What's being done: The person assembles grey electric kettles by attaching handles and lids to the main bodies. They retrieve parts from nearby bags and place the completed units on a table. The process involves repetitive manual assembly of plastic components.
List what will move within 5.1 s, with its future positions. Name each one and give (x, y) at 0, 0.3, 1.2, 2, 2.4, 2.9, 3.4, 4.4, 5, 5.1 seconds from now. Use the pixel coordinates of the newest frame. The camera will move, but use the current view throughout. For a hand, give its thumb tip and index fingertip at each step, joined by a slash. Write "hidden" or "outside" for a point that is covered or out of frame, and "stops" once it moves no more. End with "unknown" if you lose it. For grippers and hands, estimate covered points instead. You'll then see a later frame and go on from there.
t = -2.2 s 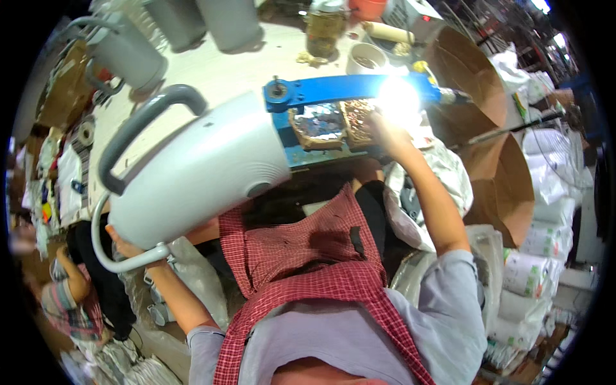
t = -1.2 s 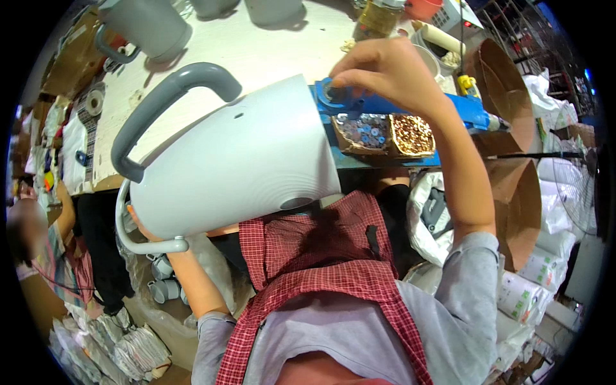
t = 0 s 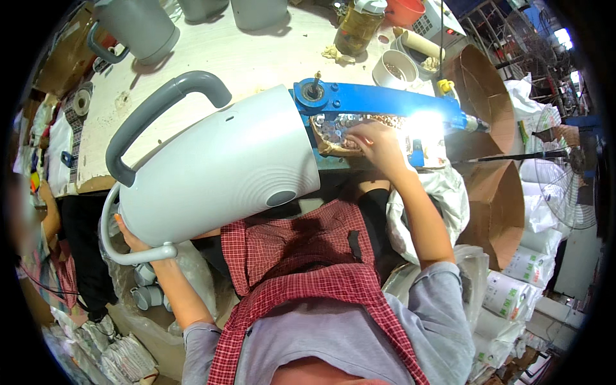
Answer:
grey kettle body with dark side handle: (221, 168) (224, 161) (250, 134) (272, 133) (267, 120) (271, 126) (233, 128) (216, 219) (241, 188) (244, 190)
round grey threaded kettle cap: hidden hidden hidden hidden hidden hidden hidden hidden (392, 190) (368, 183)
left hand: (116, 220)/(127, 201) (116, 214)/(129, 195) (120, 185)/(137, 163) (149, 161)/(173, 155) (144, 151)/(167, 149) (146, 156)/(169, 153) (137, 170)/(141, 160) (106, 256)/(120, 231) (136, 224)/(153, 211) (140, 228)/(154, 211)
right hand: (351, 137)/(350, 131) (338, 76)/(330, 64) (370, 92)/(368, 75) (370, 92)/(381, 70) (308, 47)/(299, 21) (309, 62)/(305, 32) (295, 69)/(295, 49) (415, 262)/(419, 260) (411, 266)/(441, 229) (377, 274)/(425, 234)

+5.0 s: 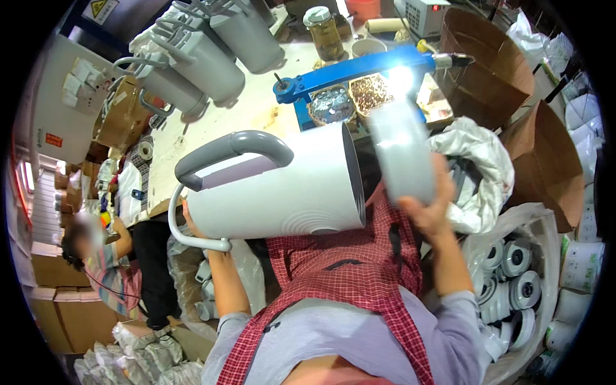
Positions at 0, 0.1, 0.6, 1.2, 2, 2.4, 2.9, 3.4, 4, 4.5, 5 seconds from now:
grey kettle body with dark side handle: (274, 185) (278, 187) (252, 202) (159, 177) (149, 166) stops
grey kettle body: (209, 65) (209, 65) (209, 65) (209, 65) (209, 65) (203, 73) (198, 129) (294, 210) (288, 202) (280, 210) (279, 215)
round grey threaded kettle cap: (401, 154) (368, 148) (329, 149) (243, 161) (190, 181) stops
left hand: (187, 204)/(200, 196) (189, 208)/(201, 196) (170, 239)/(176, 226) (87, 205)/(87, 199) (210, 187)/(204, 180) (270, 207)/(268, 204) (196, 238)/(191, 238) (202, 164)/(225, 173) (227, 175)/(230, 180) (206, 193)/(212, 203) (206, 199)/(213, 207)
right hand: (410, 199)/(432, 154) (357, 199)/(377, 140) (306, 222)/(292, 166) (203, 122)/(219, 117) (167, 67)/(178, 34) (157, 72)/(170, 38) (156, 38)/(161, 41) (361, 108)/(362, 100) (388, 102)/(390, 99) (388, 96)/(381, 87) (317, 78)/(314, 73)

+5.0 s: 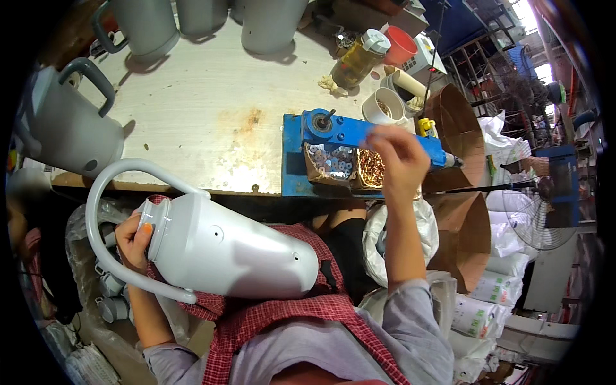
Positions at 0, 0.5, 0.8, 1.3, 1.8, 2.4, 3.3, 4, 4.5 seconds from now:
grey kettle body: (231, 250) (225, 251) (225, 244) (223, 240) (226, 241) (219, 251) (224, 260) (194, 201) (196, 198)
grey kettle body: (271, 23) (271, 23) (271, 23) (271, 23) (271, 23) (273, 41) (254, 46) stops
left hand: (148, 226)/(152, 231) (152, 229)/(150, 236) (152, 231)/(150, 235) (149, 228)/(148, 230) (148, 231)/(148, 234) (140, 249)/(140, 257) (126, 257)/(134, 276) (93, 246)/(104, 229) (94, 244)/(106, 226)
right hand: (372, 141)/(373, 133) (341, 113)/(337, 108) (345, 114)/(341, 105) (349, 116)/(349, 113) (347, 101)/(349, 60) outside (335, 151)/(333, 144) (354, 116)/(351, 102) (343, 116)/(343, 102)

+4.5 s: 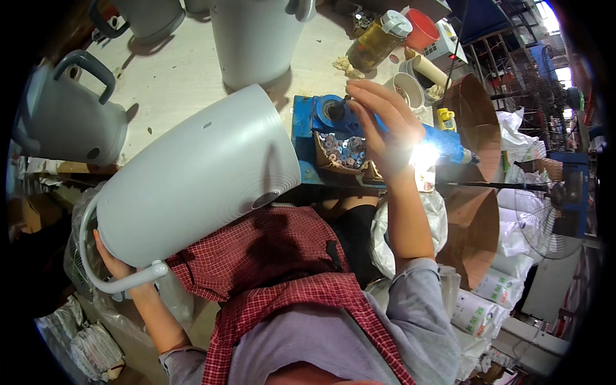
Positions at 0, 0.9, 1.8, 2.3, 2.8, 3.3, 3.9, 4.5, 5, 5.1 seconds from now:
grey kettle body: (200, 183) (322, 126) (364, 130) (370, 128) (347, 129) (323, 101) (353, 121) (342, 118) stops
dark grey curved handle: hidden hidden hidden hidden hidden (415, 226) (481, 227) (379, 95) stops
left hand: (97, 234)/(109, 215) (158, 133)/(183, 123) (217, 109)/(228, 104) (224, 101)/(240, 105) (223, 109)/(236, 109) (208, 95)/(210, 85) (232, 100)/(246, 104) (302, 138)/(294, 110) stops
right hand: (355, 104)/(355, 89) (414, 174)/(411, 158) (424, 169)/(423, 166) (431, 170)/(427, 161) (434, 202)/(428, 197) (411, 224)/(421, 218) (467, 221)/(484, 210) (372, 111)/(370, 82) (372, 108)/(369, 75) (371, 109)/(367, 77)

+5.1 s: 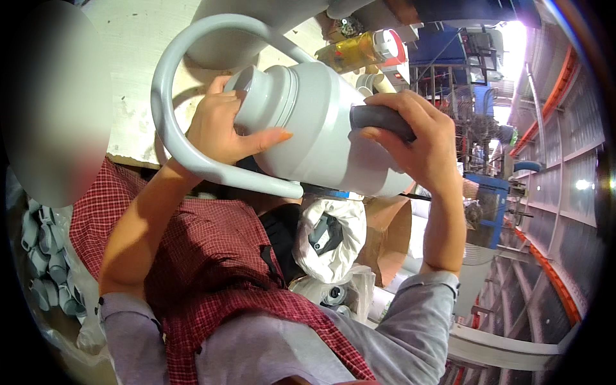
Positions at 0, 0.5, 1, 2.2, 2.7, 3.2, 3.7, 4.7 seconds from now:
grey kettle body: (325, 131) (320, 125) (331, 135) (149, 165) (137, 176) (125, 129) (122, 115) (156, 126)
dark grey curved handle: (381, 118) (378, 118) (375, 113) (89, 64) hidden hidden hidden (108, 22)
left hand: (283, 139)/(271, 107) (286, 145)/(271, 113) (273, 107)/(259, 109) (29, 215)/(38, 182) (25, 207)/(33, 174) (22, 193)/(31, 164) (19, 201)/(24, 169) unknown
right hand: (368, 133)/(376, 102) (366, 134)/(373, 104) (358, 126)/(372, 101) (346, 169)/(345, 166) (331, 104)/(338, 109) (330, 107)/(338, 107) (338, 120)/(333, 115) (357, 120)/(370, 112)

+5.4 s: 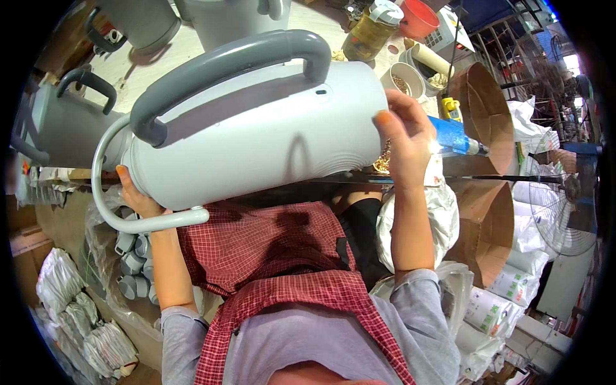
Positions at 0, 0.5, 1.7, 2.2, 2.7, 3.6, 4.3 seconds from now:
grey kettle body: (260, 137) (264, 134) (248, 139) (234, 131) (196, 131) (199, 201) (195, 234)
dark grey curved handle: (221, 60) (233, 58) (224, 52) (219, 35) (152, 94) (101, 171) (125, 126)
round grey threaded kettle cap: hidden hidden hidden (415, 370) (386, 365) (332, 262) outside
left hand: (118, 170)/(140, 153) (133, 161)/(157, 157) (126, 152)/(142, 149) (117, 140)/(131, 129) (183, 135)/(193, 120) (113, 257)/(121, 233) (111, 233)/(118, 215)
right hand: (381, 110)/(380, 92) (372, 103)/(388, 79) (321, 81)/(320, 48) (326, 93)/(334, 61) (406, 356)/(405, 364) (294, 247)/(379, 177) (310, 301)/(334, 270)

